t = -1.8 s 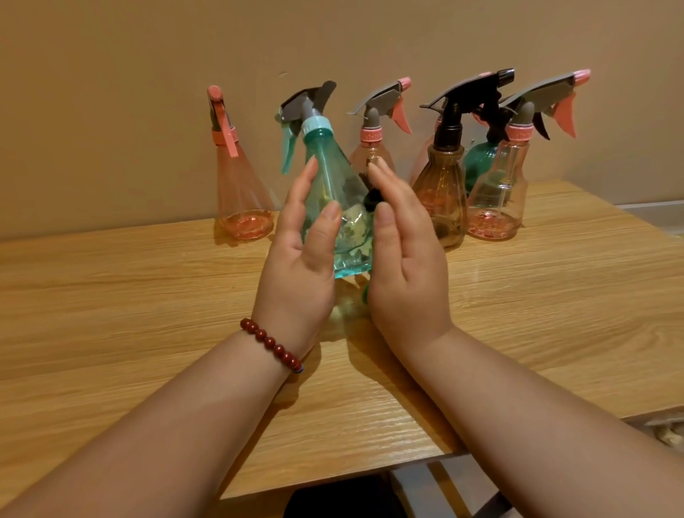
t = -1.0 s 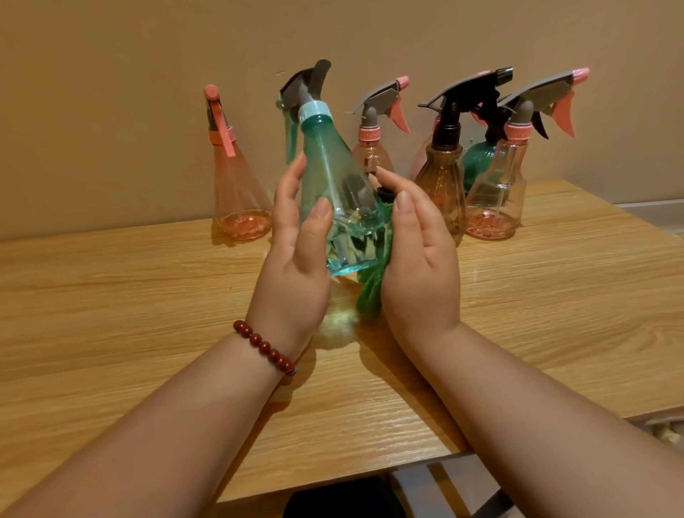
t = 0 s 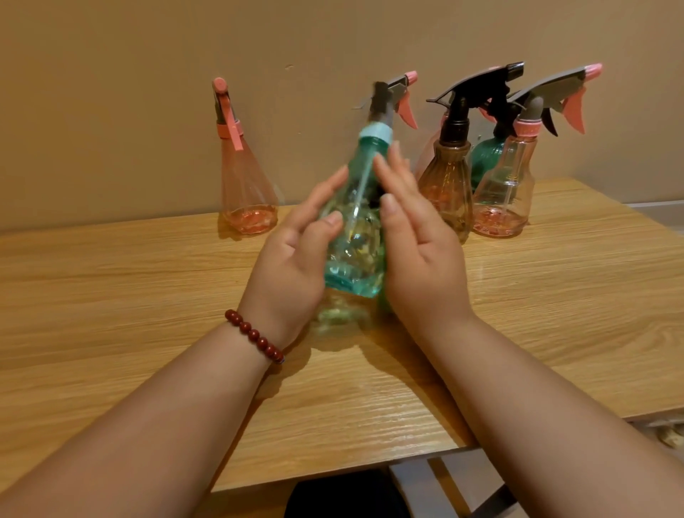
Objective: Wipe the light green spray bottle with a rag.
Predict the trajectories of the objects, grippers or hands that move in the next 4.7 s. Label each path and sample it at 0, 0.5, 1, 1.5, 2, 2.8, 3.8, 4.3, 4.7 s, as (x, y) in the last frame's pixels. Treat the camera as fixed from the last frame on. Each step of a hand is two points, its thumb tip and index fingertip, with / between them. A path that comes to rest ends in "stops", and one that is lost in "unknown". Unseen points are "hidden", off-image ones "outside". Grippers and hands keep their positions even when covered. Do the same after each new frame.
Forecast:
light green spray bottle: (360, 203) (390, 233) (393, 230) (355, 189) (349, 189) (355, 192) (364, 210) (347, 185) (349, 179)
green rag with black trim: (384, 251) (409, 240) (415, 238) (387, 262) (386, 259) (385, 250) (377, 258) (380, 268) (374, 205)
left hand: (341, 216)/(355, 171) (364, 237)/(380, 193) (364, 239)/(385, 192) (330, 192)/(335, 152) (340, 192)/(329, 151) (325, 211)/(333, 154) (332, 214)/(355, 169) (309, 198)/(335, 153) (359, 195)/(324, 143)
right hand: (382, 200)/(374, 158) (407, 189)/(404, 143) (415, 184)/(418, 133) (387, 201)/(378, 162) (398, 197)/(384, 164) (377, 210)/(385, 148) (362, 227)/(353, 188) (378, 204)/(373, 155) (385, 204)/(380, 163)

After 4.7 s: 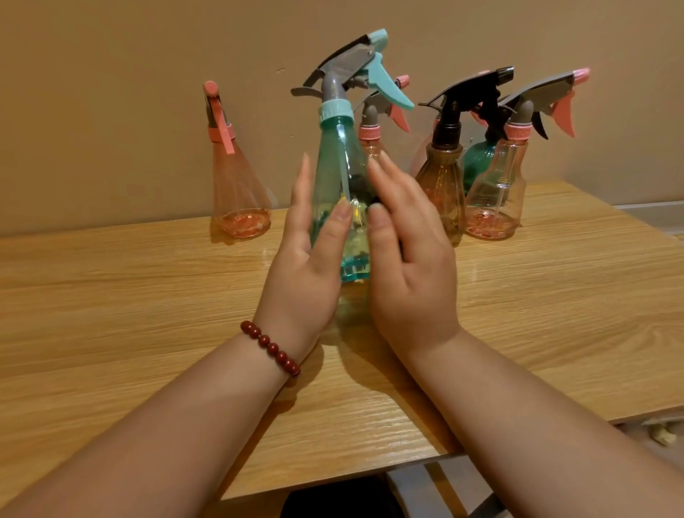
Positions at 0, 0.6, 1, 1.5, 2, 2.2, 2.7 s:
light green spray bottle: (341, 182) (333, 179) (331, 183) (345, 195) (341, 201) (336, 200) (345, 203)
green rag with black trim: (367, 208) (364, 213) (356, 224) (383, 237) (382, 243) (379, 245) (388, 237)
left hand: (351, 198)/(316, 146) (337, 197)/(312, 145) (332, 200)/(320, 154) (334, 204)/(328, 159) (321, 209)/(324, 171) (310, 205)/(320, 167) (323, 212)/(331, 170)
right hand: (377, 207)/(372, 165) (372, 208)/(366, 167) (361, 216)/(353, 171) (375, 208)/(372, 188) (359, 222)/(357, 195) (358, 218)/(356, 194) (367, 208)/(365, 185)

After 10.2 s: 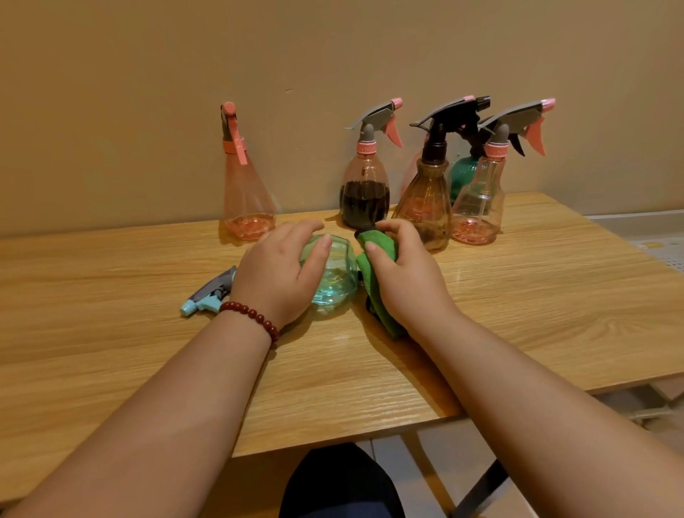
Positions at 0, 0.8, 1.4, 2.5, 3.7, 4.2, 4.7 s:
green rag with black trim: (376, 280) (375, 289) (377, 293) (391, 309) (384, 294) (389, 309) (412, 310)
left hand: (326, 235)/(324, 224) (326, 233)/(328, 229) (323, 233)/(328, 233) stops
right hand: (369, 237)/(372, 221) (357, 246)/(357, 242) (355, 252)/(354, 246) (362, 270)/(364, 270) (356, 249)/(360, 245) (358, 272)/(363, 268) (389, 265)/(387, 264)

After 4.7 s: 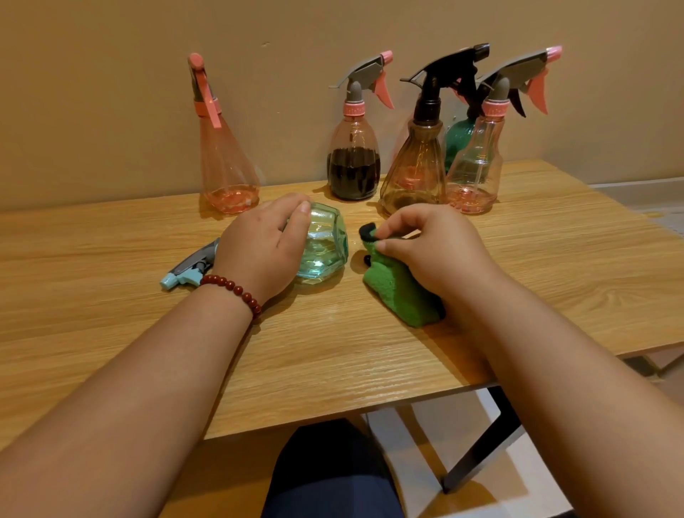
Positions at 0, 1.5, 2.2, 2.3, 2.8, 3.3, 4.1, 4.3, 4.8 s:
light green spray bottle: (278, 250) (301, 162) (275, 177) (277, 180) (292, 167) (298, 150) (300, 141) (300, 141) (295, 146)
green rag with black trim: (399, 283) (366, 268) (366, 268) (366, 260) (366, 242) stops
left hand: (301, 202)/(311, 206) (312, 157)/(321, 176) (311, 193)/(283, 179) (308, 199)/(284, 186) (313, 189)/(285, 172) (314, 169)/(276, 146) (302, 181)/(263, 147) (297, 186)/(256, 150) (315, 170)/(271, 152)
right hand: (376, 236)/(373, 234) (315, 232)/(359, 161) (329, 227)/(345, 194) (329, 250)/(335, 216) (343, 257)/(330, 227) (342, 252)/(329, 224) stops

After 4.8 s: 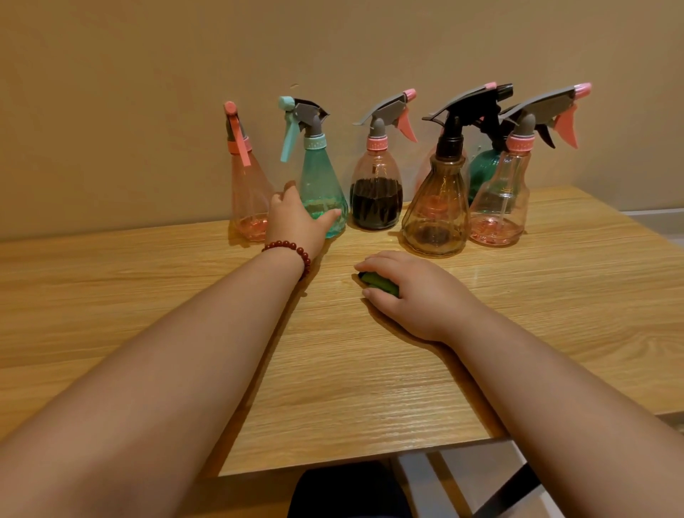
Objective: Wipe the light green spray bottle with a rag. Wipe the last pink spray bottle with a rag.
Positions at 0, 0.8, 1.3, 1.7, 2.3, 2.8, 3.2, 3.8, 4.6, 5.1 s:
green rag with black trim: (384, 286) (384, 286) (384, 286) (384, 286) (384, 286) (384, 286) (384, 286) (384, 286) (379, 242) (382, 227)
pink conical spray bottle: (248, 183) (248, 183) (248, 183) (248, 183) (248, 183) (249, 182) (249, 181) (259, 187) (306, 209) (330, 215)
left hand: (337, 203)/(296, 185) (338, 212)/(308, 173) (335, 212)/(297, 178) (336, 213)/(299, 176) (336, 206)/(293, 168) (272, 218)/(229, 193) (280, 211)/(224, 186) (283, 219)/(247, 191) (321, 241)/(319, 201) (337, 233)/(326, 189)
right hand: (362, 286)/(351, 261) (363, 287)/(352, 262) (363, 287)/(353, 261) (362, 286)/(352, 262) (362, 286)/(351, 261) (362, 286)/(351, 262) (345, 284)/(335, 257) (330, 273)/(321, 250) (379, 213)/(374, 183) (389, 195)/(386, 167)

